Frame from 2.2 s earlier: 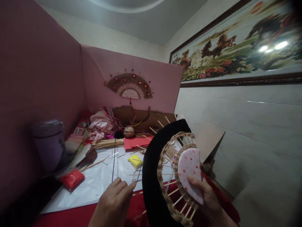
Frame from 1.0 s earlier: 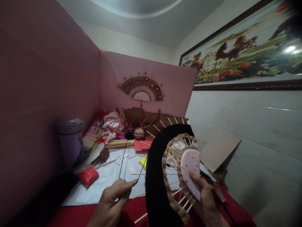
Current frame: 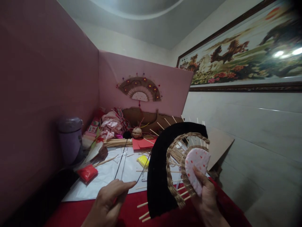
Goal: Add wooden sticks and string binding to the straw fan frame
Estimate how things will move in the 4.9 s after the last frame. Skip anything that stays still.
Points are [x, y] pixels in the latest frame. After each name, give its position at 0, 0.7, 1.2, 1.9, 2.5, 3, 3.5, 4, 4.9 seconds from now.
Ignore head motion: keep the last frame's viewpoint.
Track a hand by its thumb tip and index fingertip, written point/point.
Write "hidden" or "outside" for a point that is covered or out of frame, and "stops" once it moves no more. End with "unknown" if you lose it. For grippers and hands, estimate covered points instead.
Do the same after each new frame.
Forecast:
woven straw fan with black band and wooden ribs: [177, 163] [172, 160] [181, 156] [177, 159] [174, 160] [179, 159] [186, 158] [184, 159] [183, 159]
black yarn string: [118, 170] [117, 172] [115, 176] [114, 176] [118, 179] [116, 181] [114, 184] [118, 184] [119, 173]
left hand: [127, 191]/[138, 185] [127, 194]/[135, 188] [129, 199]/[137, 191] [124, 203]/[133, 190] [129, 206]/[136, 197] [128, 207]/[136, 195] [127, 210]/[136, 200] [133, 211]/[141, 201] [132, 188]/[134, 183]
right hand: [191, 168]/[188, 164] [185, 166]/[185, 162] [189, 169]/[192, 163] [189, 169]/[188, 163] [186, 170]/[185, 164] [192, 171]/[192, 164] [196, 173]/[199, 167] [193, 175]/[193, 167] [189, 174]/[188, 169]

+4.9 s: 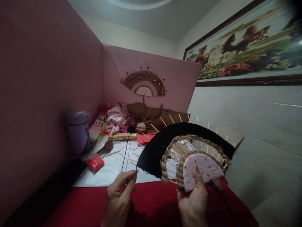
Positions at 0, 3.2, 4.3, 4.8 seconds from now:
woven straw fan with black band and wooden ribs: [187, 153] [148, 169] [146, 171] [141, 170]
black yarn string: [123, 164] hidden [163, 135] [171, 135]
left hand: [136, 178]/[138, 173] [151, 136]/[151, 140] [149, 140]/[150, 142] [144, 139]/[144, 140]

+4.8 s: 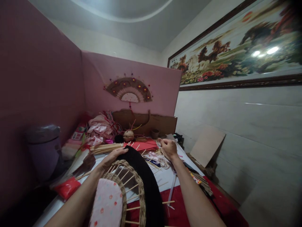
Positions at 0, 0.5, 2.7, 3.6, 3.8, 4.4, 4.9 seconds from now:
woven straw fan with black band and wooden ribs: [127, 189] hidden [124, 186] [125, 186] [125, 184] [123, 182] [124, 182]
black yarn string: [159, 143] [172, 149] [169, 106] [165, 147] [143, 146] [125, 135] [125, 122]
right hand: [159, 139]/[163, 148] [172, 149]/[174, 154] [173, 104]/[172, 98] [167, 147]/[165, 147] [140, 143]/[139, 144] [123, 135]/[125, 138] [125, 119]/[125, 117]

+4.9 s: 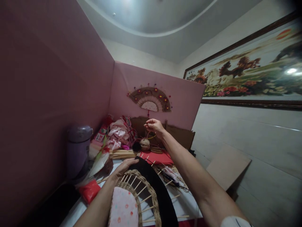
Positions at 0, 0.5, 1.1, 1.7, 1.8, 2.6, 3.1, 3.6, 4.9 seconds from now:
woven straw fan with black band and wooden ribs: [143, 195] [143, 195] [143, 197] [142, 201] [142, 201] stops
black yarn string: [146, 129] [147, 132] [169, 121] [200, 138] [196, 150] [162, 161] [160, 160] [161, 159] [156, 145]
left hand: [140, 161]/[141, 161] [139, 161]/[140, 161] [140, 161]/[141, 162] [141, 161]/[141, 163] [141, 161]/[142, 162] [146, 162]/[147, 162] [145, 161]/[146, 159] [145, 161]/[145, 157] [144, 160]/[144, 155]
right hand: [146, 127]/[146, 124] [149, 127]/[147, 125] [171, 117]/[170, 114] [205, 137]/[202, 133] [197, 148]/[193, 146] [156, 155]/[157, 157] [159, 159]/[160, 160] [160, 157]/[162, 160] [157, 141]/[156, 144]

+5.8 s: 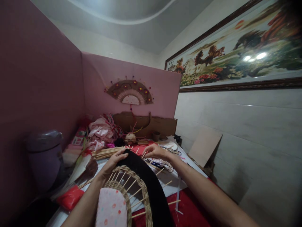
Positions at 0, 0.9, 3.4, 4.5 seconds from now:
woven straw fan with black band and wooden ribs: [133, 191] [132, 190] hidden [137, 183]
black yarn string: [143, 154] [142, 155] [151, 142] [145, 147]
right hand: [144, 158]/[143, 157] [143, 154]/[142, 157] [153, 141]/[154, 143] [146, 151]/[144, 150]

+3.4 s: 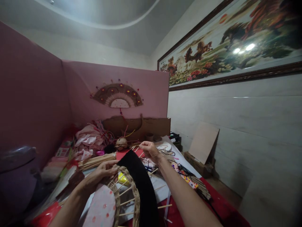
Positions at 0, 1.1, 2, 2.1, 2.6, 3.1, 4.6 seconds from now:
black yarn string: [139, 147] [131, 153] [132, 150] [132, 150] [132, 148] [131, 153] [131, 151]
right hand: [140, 146]/[142, 148] [132, 158]/[130, 156] [132, 150]/[133, 151] [132, 149]/[133, 150] [132, 147]/[133, 149] [130, 153]/[131, 153] [131, 149]/[133, 151]

